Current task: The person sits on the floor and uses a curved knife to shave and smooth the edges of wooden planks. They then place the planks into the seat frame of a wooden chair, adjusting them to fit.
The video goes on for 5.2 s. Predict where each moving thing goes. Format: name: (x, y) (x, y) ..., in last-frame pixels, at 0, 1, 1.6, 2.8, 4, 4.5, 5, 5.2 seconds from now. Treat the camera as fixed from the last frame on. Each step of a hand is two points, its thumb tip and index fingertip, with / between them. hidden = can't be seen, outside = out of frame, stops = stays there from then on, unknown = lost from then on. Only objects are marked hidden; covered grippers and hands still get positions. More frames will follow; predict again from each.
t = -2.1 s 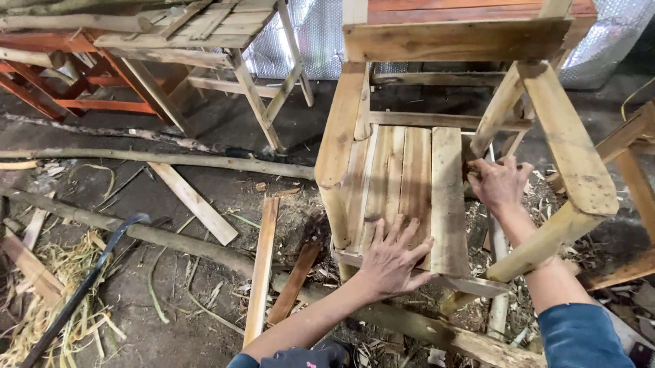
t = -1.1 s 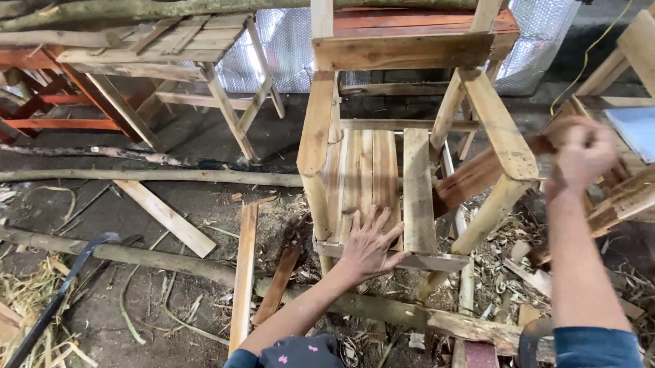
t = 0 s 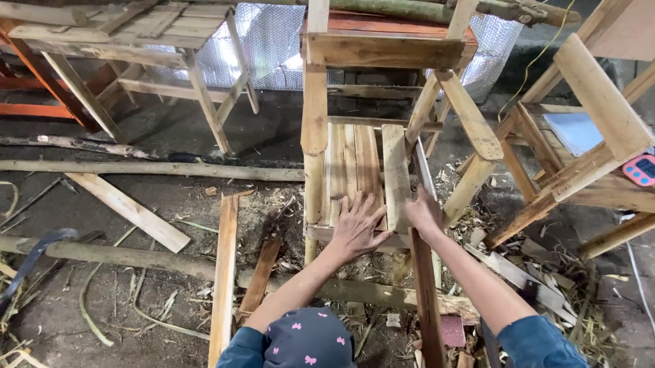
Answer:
notched reddish-brown wooden plank: (427, 291) (423, 297) (424, 291) (418, 216) (406, 177) (411, 174) (419, 177) (416, 177)
left hand: (388, 232)/(383, 208) (387, 234)/(384, 209) (385, 233)/(382, 208) (417, 222)/(407, 217) (404, 163)/(394, 161) (404, 166)/(397, 163) (414, 163)/(409, 170) (407, 165)/(401, 163)
right hand: (400, 205)/(408, 194) (403, 204)/(400, 200) (399, 209)/(399, 202) (465, 141)/(452, 120) (475, 182)/(470, 178) (428, 188)/(435, 180) (429, 190)/(436, 176) (428, 194)/(435, 177)

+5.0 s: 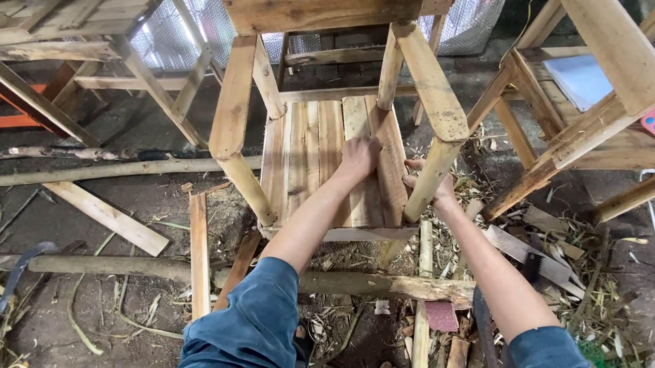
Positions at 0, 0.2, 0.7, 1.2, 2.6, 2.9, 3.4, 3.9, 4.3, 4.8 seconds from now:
left hand: (381, 147)/(378, 154) (377, 148)/(371, 146) (372, 144)/(368, 131) (362, 109)/(359, 104) (368, 105)/(369, 98) (368, 107)/(369, 101) (369, 106)/(369, 100) (371, 107)/(371, 102) (366, 95)/(359, 82) (363, 137)/(354, 117)
right hand: (399, 175)/(407, 158) (398, 181)/(405, 160) (401, 171)/(402, 159) (389, 177)/(411, 161) (392, 148)/(401, 150) (389, 154)/(400, 151) (397, 150)/(401, 155) (398, 148)/(403, 153) (397, 150)/(402, 156) (402, 154)/(405, 158)

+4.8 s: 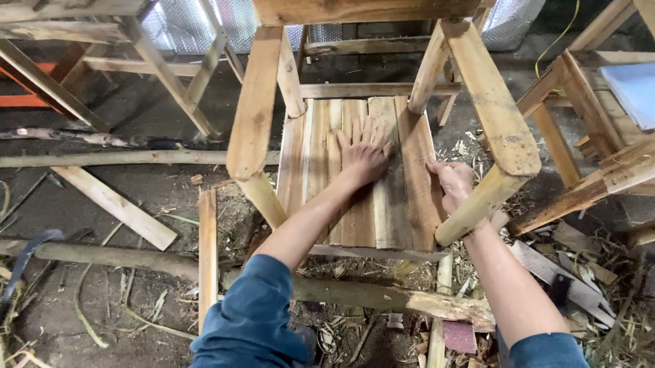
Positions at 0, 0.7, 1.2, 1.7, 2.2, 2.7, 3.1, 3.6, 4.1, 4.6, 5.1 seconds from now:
notched reddish-brown wooden plank: (421, 174) (420, 180) (405, 182) (379, 132) (454, 317) (418, 356) (434, 332) (470, 346) (561, 323) (595, 344) (449, 310)
pale grey-beige wooden plank: (389, 174) (389, 174) (389, 174) (389, 174) (389, 174) (389, 174) (389, 174) (389, 174) (380, 171) (380, 173) (379, 211)
left hand: (390, 142)/(382, 120) (402, 186)/(394, 159) (389, 160)/(383, 150) (370, 138)/(371, 120) (450, 310)/(464, 288) outside/(457, 331) (442, 319)/(429, 267) (418, 295)/(410, 321) (406, 224)/(406, 207) (407, 209)/(397, 204) (425, 359)/(425, 294)
right hand: (431, 163)/(434, 166) (427, 170)/(430, 173) (414, 164)/(419, 168) (504, 191)/(492, 188) outside outside outside outside/(477, 356) outside/(565, 344) outside/(613, 363) (474, 345)/(464, 307)

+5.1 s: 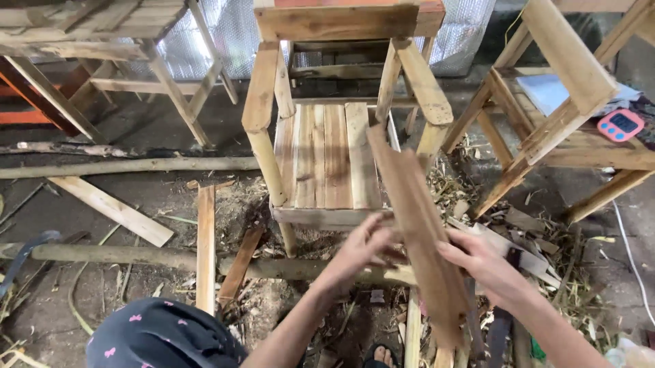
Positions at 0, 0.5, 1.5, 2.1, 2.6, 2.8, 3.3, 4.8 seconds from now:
notched reddish-brown wooden plank: (420, 230) (357, 161) (386, 154) (388, 156) (389, 156) (391, 155) (390, 153) (389, 301)
curved dark knife: (474, 315) (474, 315) (474, 315) (474, 315) (474, 315) (474, 315) (474, 315) (499, 289)
left hand: (400, 232)/(401, 214) (347, 170)/(342, 151) (375, 156)/(369, 145) (371, 142)/(368, 143) (379, 145)/(373, 144) (379, 141)/(375, 145) (373, 139)/(373, 144) (413, 283)/(427, 272)
right hand: (438, 246)/(431, 230) (474, 170)/(469, 159) (418, 144)/(428, 136) (417, 143)/(429, 138) (420, 145)/(431, 145) (420, 144)/(432, 143) (425, 141)/(436, 137) (500, 334)/(523, 280)

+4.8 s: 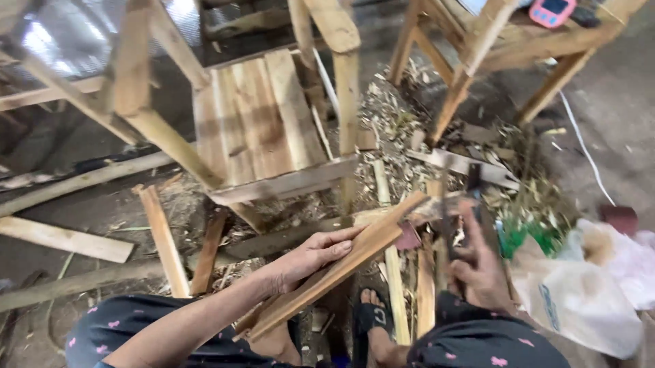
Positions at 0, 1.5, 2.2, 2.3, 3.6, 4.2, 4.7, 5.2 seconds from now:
notched reddish-brown wooden plank: (333, 271) (372, 265) (370, 263) (378, 256) (370, 269) (368, 268) (365, 280) (365, 276)
curved dark knife: (448, 225) (426, 213) (427, 214) (421, 233) (424, 214) (418, 218) (421, 217) (418, 208)
left hand: (351, 247)/(368, 230) (381, 253)/(398, 240) (380, 250)/(398, 238) (381, 247)/(399, 236) (381, 256)/(397, 242) (376, 259)/(393, 242) (382, 266)/(395, 249) (384, 261)/(395, 243)
right hand: (450, 270)/(467, 211) (426, 264)/(449, 219) (429, 263)/(454, 217) (434, 281)/(465, 218) (427, 264)/(448, 222) (429, 266)/(443, 220) (429, 260)/(443, 220) (427, 248)/(443, 205)

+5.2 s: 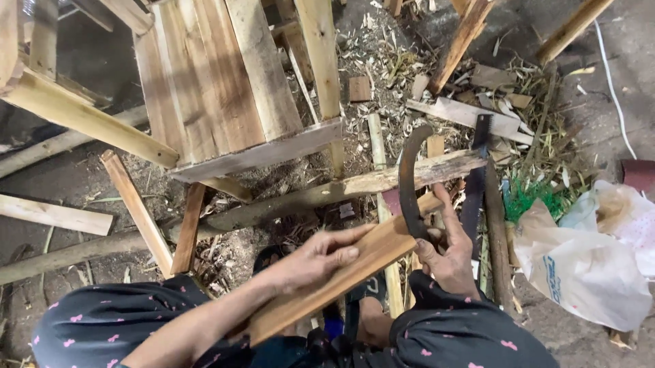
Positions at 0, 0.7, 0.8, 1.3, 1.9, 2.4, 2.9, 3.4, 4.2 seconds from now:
notched reddish-brown wooden plank: (343, 271) (353, 251) (361, 238) (365, 211) (378, 249) (403, 146) (483, 142) (492, 143) (490, 141)
curved dark knife: (407, 189) (431, 210) (437, 208) (429, 207) (434, 225) (440, 222) (414, 229) (409, 227) (404, 229)
left hand: (364, 255)/(379, 230) (363, 235)/(371, 229) (366, 230)/(369, 225) (347, 206)/(347, 203) (370, 251)/(380, 252) (393, 175)/(385, 136) (447, 169)/(453, 140) (452, 178)/(458, 147) (445, 178)/(454, 149)
right hand: (416, 237)/(439, 184) (445, 266)/(448, 196) (456, 264)/(436, 208) (435, 254)/(423, 209) (446, 254)/(424, 218) (453, 294)/(433, 227) (434, 287)/(424, 226) stops

